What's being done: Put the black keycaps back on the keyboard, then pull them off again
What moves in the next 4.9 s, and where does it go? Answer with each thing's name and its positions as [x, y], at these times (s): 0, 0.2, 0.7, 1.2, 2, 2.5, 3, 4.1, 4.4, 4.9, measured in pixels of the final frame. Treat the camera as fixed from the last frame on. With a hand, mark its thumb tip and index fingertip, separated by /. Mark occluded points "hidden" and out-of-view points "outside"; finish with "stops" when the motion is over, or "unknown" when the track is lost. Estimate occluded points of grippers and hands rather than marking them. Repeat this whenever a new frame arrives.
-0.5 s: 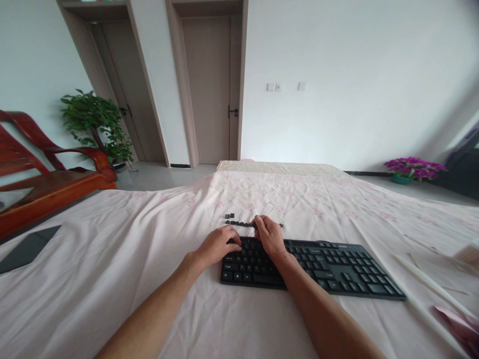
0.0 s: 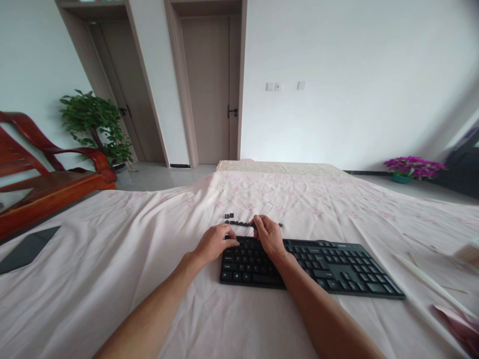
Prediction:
black keycap: hidden [235, 235] [231, 228] [229, 224] [231, 213] [228, 215] [230, 216] [237, 214] stops
left hand: [238, 243]/[235, 241] [238, 237]/[235, 237] [236, 230]/[233, 232] [230, 229]/[231, 224] [228, 215]/[234, 212] [228, 219]/[233, 213] [230, 221]/[231, 216] [236, 214]/[240, 213] stops

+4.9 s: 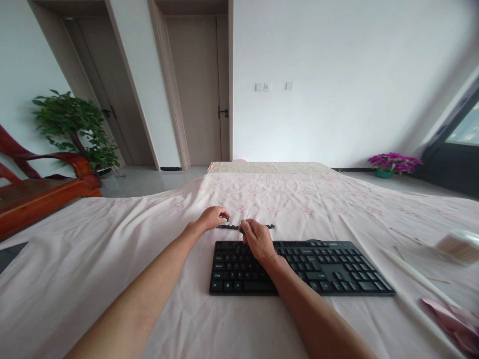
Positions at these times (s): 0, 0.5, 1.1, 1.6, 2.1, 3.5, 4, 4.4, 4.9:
wire keycap puller with black handle: [244, 227] [244, 228] [234, 234] [203, 240] [191, 227] [192, 227] [192, 226] [193, 227] [221, 237]
black keycap: hidden hidden hidden [223, 227] [226, 214] [221, 219] [218, 218] [216, 219] hidden
left hand: [225, 220]/[230, 219] [224, 221]/[228, 219] [234, 243]/[237, 237] [203, 247]/[206, 256] [194, 233]/[200, 237] [194, 232]/[201, 237] [194, 232]/[201, 237] [194, 233]/[201, 236] [220, 244]/[222, 253]
right hand: [244, 221]/[240, 231] [244, 221]/[240, 231] [235, 230]/[231, 238] [227, 232]/[222, 229] [229, 217]/[226, 215] [222, 220]/[222, 220] [218, 217]/[220, 218] [217, 218]/[218, 219] [219, 240]/[213, 237]

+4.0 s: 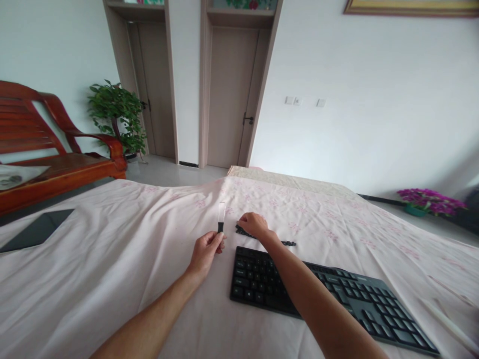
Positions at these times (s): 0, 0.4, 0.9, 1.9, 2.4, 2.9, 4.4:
wire keycap puller with black handle: [221, 227] [221, 228] [253, 245] [259, 252] [262, 252] [268, 254] [252, 245]
left hand: [223, 234]/[226, 239] [223, 235]/[226, 239] [252, 252]/[250, 261] [256, 248]/[257, 252] [257, 262]/[263, 259] [262, 267]/[266, 260] [259, 252]/[258, 252]
right hand: [241, 223]/[241, 224] [240, 223]/[239, 225] [253, 248]/[245, 243] [269, 251]/[265, 255] [263, 252]/[259, 255] [272, 253]/[266, 258] [259, 258]/[256, 253]

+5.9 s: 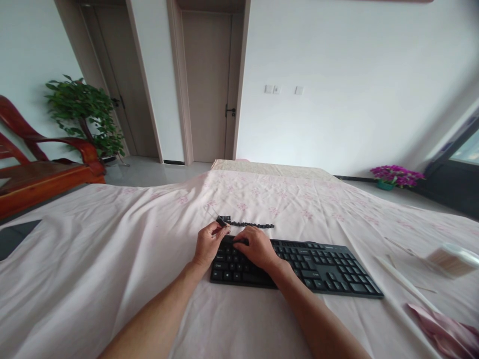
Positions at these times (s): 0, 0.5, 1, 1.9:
wire keycap puller with black handle: [222, 222] [212, 216] stops
black keycap: [235, 241] [239, 230] [234, 216] [233, 217]
left hand: [230, 230]/[230, 228] [220, 220]/[220, 220] stops
right hand: [237, 245]/[236, 241] [242, 229]/[238, 228] [237, 215]/[234, 215] [234, 214]/[233, 215]

